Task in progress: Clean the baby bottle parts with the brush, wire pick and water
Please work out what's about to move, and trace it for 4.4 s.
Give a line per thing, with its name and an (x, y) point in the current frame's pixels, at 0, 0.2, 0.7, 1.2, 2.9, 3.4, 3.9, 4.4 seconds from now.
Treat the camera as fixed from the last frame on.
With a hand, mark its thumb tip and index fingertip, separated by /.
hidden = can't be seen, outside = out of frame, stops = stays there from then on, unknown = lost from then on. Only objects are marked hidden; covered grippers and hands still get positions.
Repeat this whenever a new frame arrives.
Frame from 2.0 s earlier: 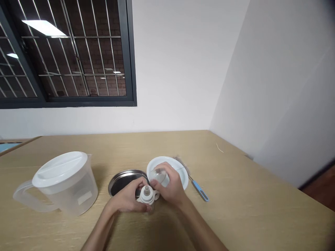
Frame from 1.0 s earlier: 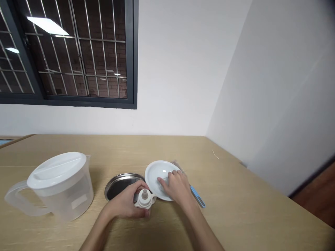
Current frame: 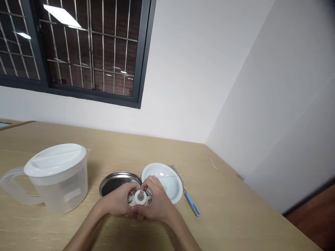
white screw collar ring: (140, 198) (140, 198) (141, 198) (141, 197) (145, 189) (148, 180) stops
clear silicone nipple: (141, 195) (141, 194) (143, 194) (142, 195) (148, 184) (150, 175) stops
left hand: (137, 216)/(141, 197) (137, 215)/(142, 206) (139, 220)/(143, 208) (139, 223)/(142, 209) unknown
right hand: (135, 209)/(142, 193) (136, 208)/(142, 193) (140, 212)/(139, 195) (145, 208)/(145, 184) (144, 198)/(144, 175) (148, 182)/(147, 172) stops

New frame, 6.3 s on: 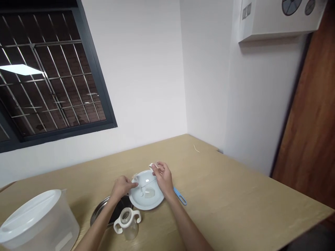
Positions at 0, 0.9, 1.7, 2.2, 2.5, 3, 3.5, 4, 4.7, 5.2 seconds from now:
white screw collar ring: (154, 167) (140, 177) (133, 184) (133, 187) (132, 187) (132, 186) (132, 186) (132, 185) (133, 186) (132, 183)
clear silicone nipple: hidden (142, 175) (137, 183) (135, 187) (134, 187) (134, 185) (134, 185) (136, 182) (137, 184) (139, 180)
left hand: (139, 183)/(130, 188) (140, 184)/(141, 176) (134, 189)/(135, 182) (132, 193)/(136, 184) (132, 193)/(135, 185) (132, 191)/(135, 182) (132, 191)/(135, 182) (135, 190)/(134, 182) (135, 191)/(135, 182) (136, 188)/(135, 178)
right hand: (153, 164)/(156, 163) (140, 184)/(143, 169) (141, 189)/(137, 175) (141, 191)/(135, 179) (140, 190)/(135, 180) (140, 187)/(136, 178) (140, 187)/(136, 178) (141, 186)/(137, 177) (143, 187)/(138, 180) (142, 178)/(141, 175)

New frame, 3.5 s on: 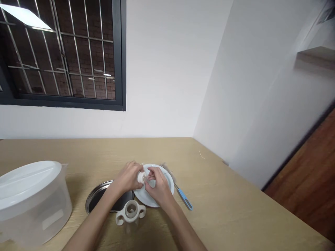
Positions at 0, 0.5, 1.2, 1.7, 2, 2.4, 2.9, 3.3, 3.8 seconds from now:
white screw collar ring: (141, 178) (142, 177) (143, 178) (143, 174) (147, 175) (151, 171) (159, 177) (159, 184) (157, 188)
clear silicone nipple: (147, 178) (152, 176) (152, 177) (156, 174) (153, 176) (148, 178) (141, 182) stops
left hand: (139, 183)/(143, 173) (142, 182)/(142, 173) (142, 184)/(143, 174) (145, 180)/(144, 170) (145, 180)/(148, 171) (145, 184)/(148, 167) (134, 160)/(127, 172) (131, 159)/(123, 170) (129, 157)/(124, 167)
right hand: (149, 181)/(147, 170) (152, 180)/(150, 169) (154, 181)/(149, 173) (156, 172)/(154, 169) (145, 180)/(149, 171) (150, 175)/(154, 166) (156, 177)/(158, 173) (163, 189)/(158, 183) (162, 169)/(160, 175)

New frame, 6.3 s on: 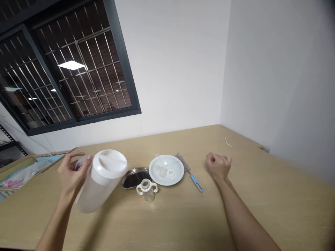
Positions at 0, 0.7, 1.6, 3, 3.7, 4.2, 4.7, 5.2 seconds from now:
clear plastic pitcher with white lid: (100, 180) (119, 175) (122, 169) (124, 170) (123, 169) (112, 174) (113, 165) (135, 162)
left hand: (92, 157)/(85, 154) (130, 159)/(125, 151) (138, 157)/(134, 146) (141, 157)/(138, 148) (135, 155)/(132, 146) (107, 150)/(103, 149) (103, 143)/(100, 147) (146, 150)/(143, 143)

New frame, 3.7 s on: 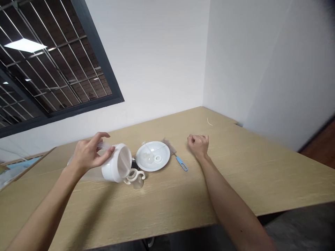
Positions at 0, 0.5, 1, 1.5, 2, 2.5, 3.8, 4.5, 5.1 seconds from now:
clear plastic pitcher with white lid: (103, 165) (93, 172) (92, 161) (117, 154) (137, 145) (127, 148) (130, 141) (136, 139) (134, 147)
left hand: (112, 148)/(108, 138) (78, 148)/(75, 146) (71, 140)/(70, 146) (126, 140)/(121, 133) (147, 134)/(142, 127) (139, 134)/(134, 128) (144, 127)/(139, 121) (151, 127)/(146, 120) (148, 132)/(144, 124)

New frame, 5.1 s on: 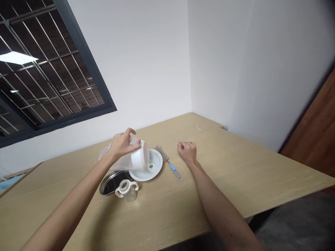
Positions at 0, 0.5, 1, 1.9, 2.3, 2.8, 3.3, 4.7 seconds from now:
clear plastic pitcher with white lid: (126, 157) (119, 151) (130, 153) (131, 152) (123, 149) (134, 150) (115, 157) (136, 155)
left hand: (139, 141)/(135, 134) (135, 138)/(130, 130) (142, 136)/(138, 128) (143, 135)/(139, 128) (137, 133)/(132, 126) (149, 135)/(144, 127) (132, 141)/(128, 134) (148, 139)/(144, 133)

